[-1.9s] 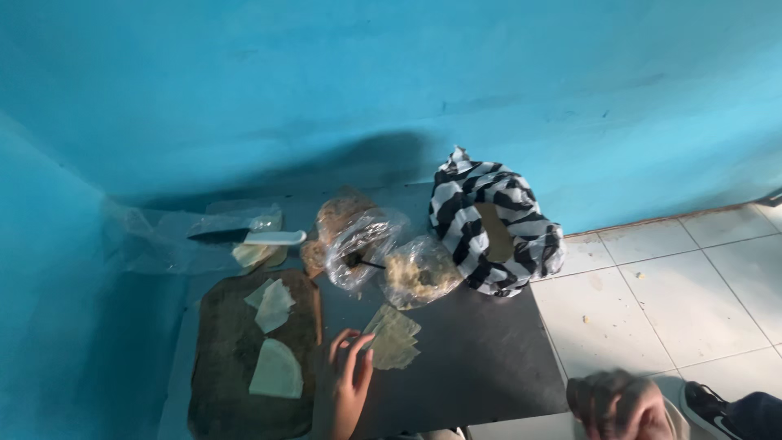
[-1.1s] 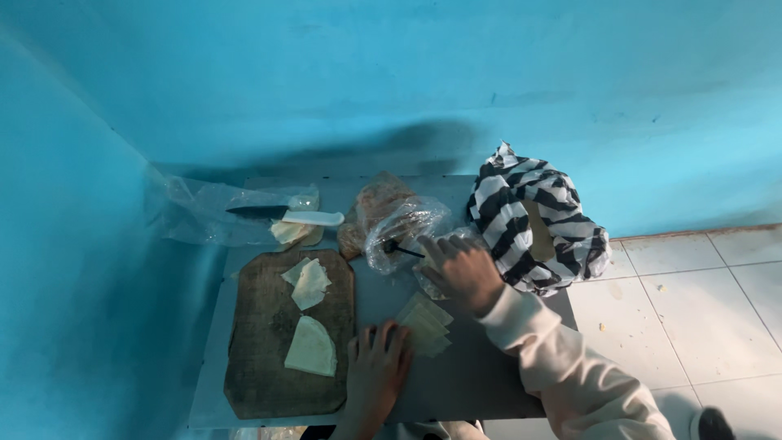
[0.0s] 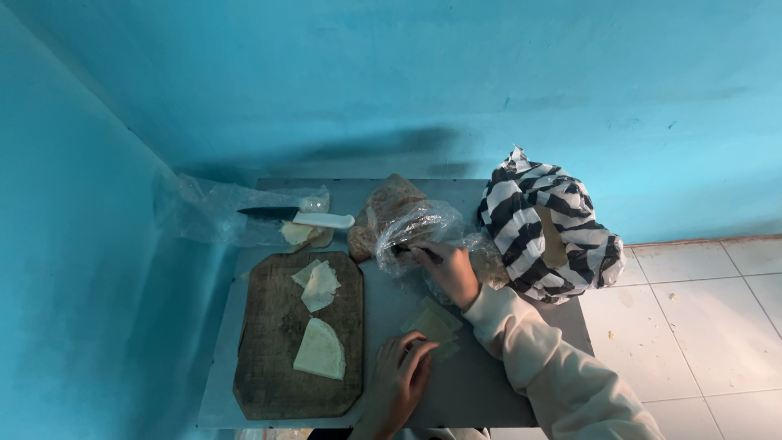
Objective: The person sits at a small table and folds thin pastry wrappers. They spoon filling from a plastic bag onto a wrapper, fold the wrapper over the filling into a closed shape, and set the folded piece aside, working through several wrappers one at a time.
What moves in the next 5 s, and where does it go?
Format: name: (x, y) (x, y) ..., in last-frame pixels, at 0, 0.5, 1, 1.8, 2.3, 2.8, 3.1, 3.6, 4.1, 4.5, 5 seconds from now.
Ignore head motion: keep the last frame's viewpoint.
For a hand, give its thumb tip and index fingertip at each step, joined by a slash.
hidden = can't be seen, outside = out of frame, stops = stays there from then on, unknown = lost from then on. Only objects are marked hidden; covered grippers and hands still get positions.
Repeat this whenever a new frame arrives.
small black spoon: (408, 249) (420, 245) (454, 307) (451, 336) (451, 340) (448, 344) (454, 342) (449, 342) (453, 343) (456, 302) (412, 258)
left hand: (428, 363)/(432, 344) (426, 358)/(432, 343) (412, 352)/(404, 339) (414, 358)/(413, 333) (420, 351)/(415, 342) (419, 351)/(415, 340) (418, 355)/(416, 340) (420, 355)/(415, 342) (422, 358)/(417, 342) (421, 360)/(416, 337) (425, 362)/(413, 334)
right hand: (408, 245)/(405, 234) (428, 236)/(422, 230) (482, 292)/(472, 292) (477, 333)/(470, 326) (476, 343)/(473, 337) (476, 356)/(470, 347) (485, 352)/(479, 343) (477, 352)/(472, 343) (484, 354)/(480, 345) (486, 301)/(479, 298) (423, 269)/(422, 242)

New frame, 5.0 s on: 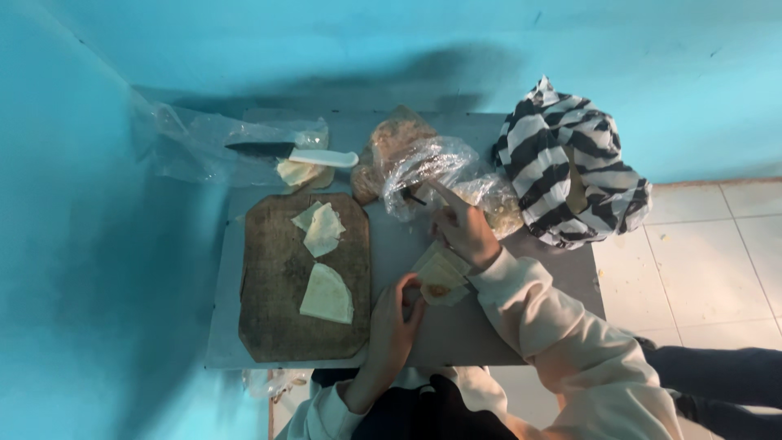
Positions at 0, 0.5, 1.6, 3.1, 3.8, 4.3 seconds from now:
left hand: (426, 301)/(415, 274) (423, 302)/(420, 284) (423, 306)/(431, 288) stops
right hand: (427, 211)/(426, 182) (468, 297)/(471, 282) (451, 300)/(449, 284) (452, 302)/(445, 288) (458, 307)/(449, 292) (452, 288)/(451, 278)

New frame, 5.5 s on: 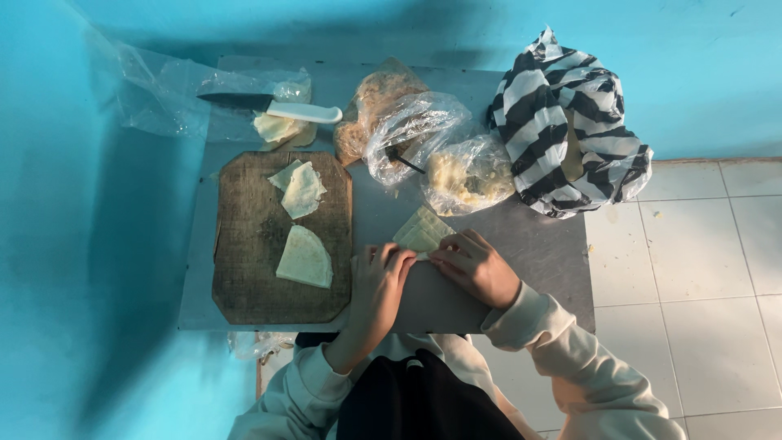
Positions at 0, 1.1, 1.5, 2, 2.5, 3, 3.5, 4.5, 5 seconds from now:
left hand: (414, 262)/(411, 255) (415, 256)/(410, 254) (412, 260)/(409, 253) (412, 257)/(406, 252) (411, 247)/(404, 245) (411, 247)/(404, 239) (412, 249)/(407, 242) (411, 247)/(410, 239) (416, 246)/(413, 237)
right hand: (440, 267)/(434, 255) (443, 257)/(438, 248) (441, 259)/(438, 249) (438, 249)/(438, 242) (438, 245)/(440, 235) (439, 253)/(430, 241) (437, 248)/(430, 238) stops

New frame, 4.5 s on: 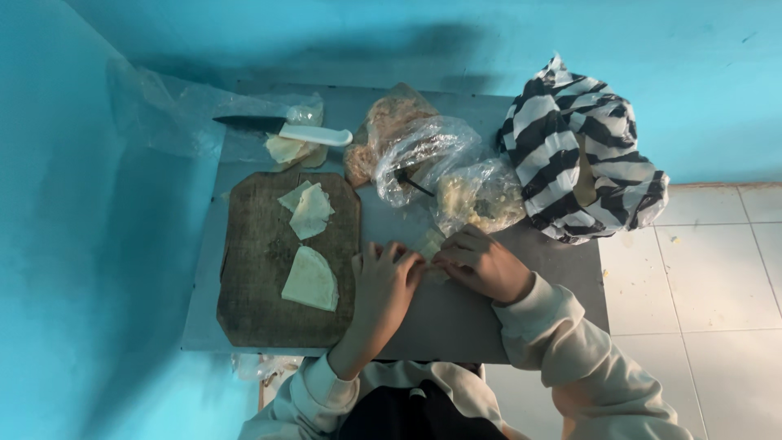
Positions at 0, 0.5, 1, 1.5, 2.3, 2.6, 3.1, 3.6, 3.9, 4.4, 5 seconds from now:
thin pale pastry wrapper: (430, 263) (430, 261) (429, 255) (428, 257) (432, 250) (431, 251) (440, 244) (442, 240) (444, 238) (479, 234) hidden
left hand: (420, 269)/(419, 262) (424, 269)/(422, 260) (427, 267)/(422, 256) (421, 264)/(420, 252) (421, 268)/(418, 252) (421, 273)/(421, 257) (430, 270)/(427, 253) (431, 270)/(433, 251) (430, 267)/(432, 248) (431, 265)/(431, 250) (405, 258)/(409, 249)
right hand: (443, 269)/(439, 259) (442, 271)/(436, 259) (444, 273)/(435, 256) (442, 269)/(435, 253) (443, 260)/(433, 243) (446, 265)/(433, 248) (460, 256)/(435, 242) (451, 248)/(439, 230) (450, 246)/(443, 230) (481, 248)/(480, 229) (483, 349)/(474, 351)

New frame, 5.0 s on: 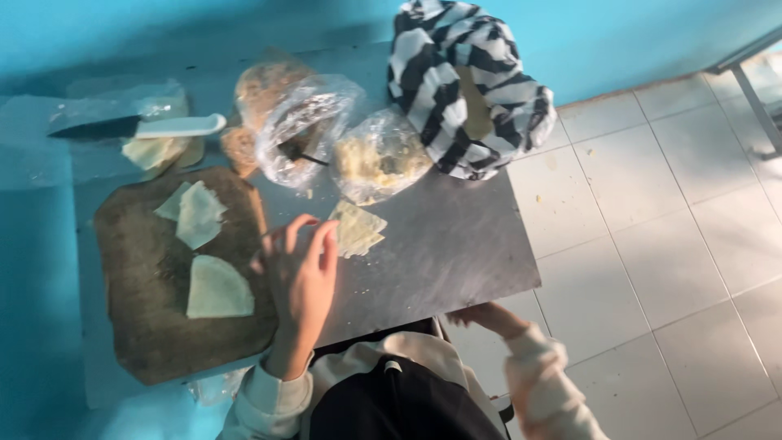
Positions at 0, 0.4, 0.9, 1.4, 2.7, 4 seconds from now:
small black spoon: (307, 156) (307, 156) (307, 156) (307, 156) hidden (313, 114)
left hand: (331, 234)/(331, 224) (311, 235)/(316, 228) (310, 243)/(314, 237) (336, 250)/(323, 246) (365, 247)/(366, 236) (366, 250)/(364, 240)
right hand: (433, 301)/(426, 305) (409, 251)/(399, 253) (408, 241)/(397, 238) (502, 359)/(490, 351) (330, 111)/(332, 103) (335, 105)/(328, 106)

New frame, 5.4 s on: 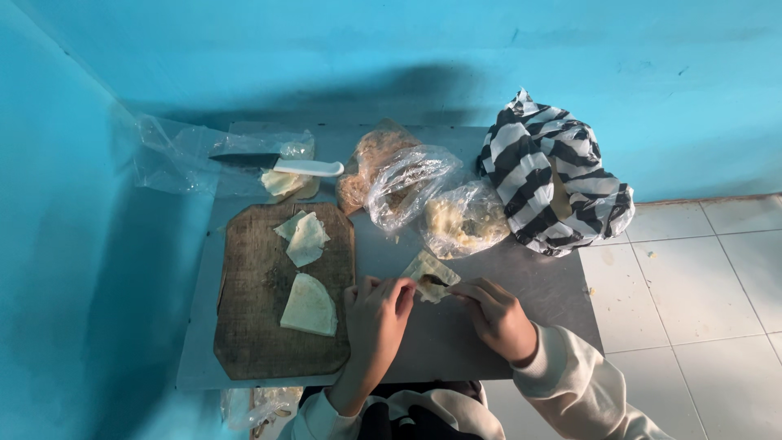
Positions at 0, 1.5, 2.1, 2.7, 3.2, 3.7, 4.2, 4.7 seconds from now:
small black spoon: (444, 284) (439, 293) (440, 305) (451, 297) (449, 286) (416, 201) stops
right hand: (466, 298)/(456, 288) (469, 322)/(446, 302) (475, 336)/(457, 316) (481, 328)/(459, 307) (469, 313)/(458, 297) (423, 211)/(417, 198) (426, 197)/(416, 185) (430, 190)/(420, 183)

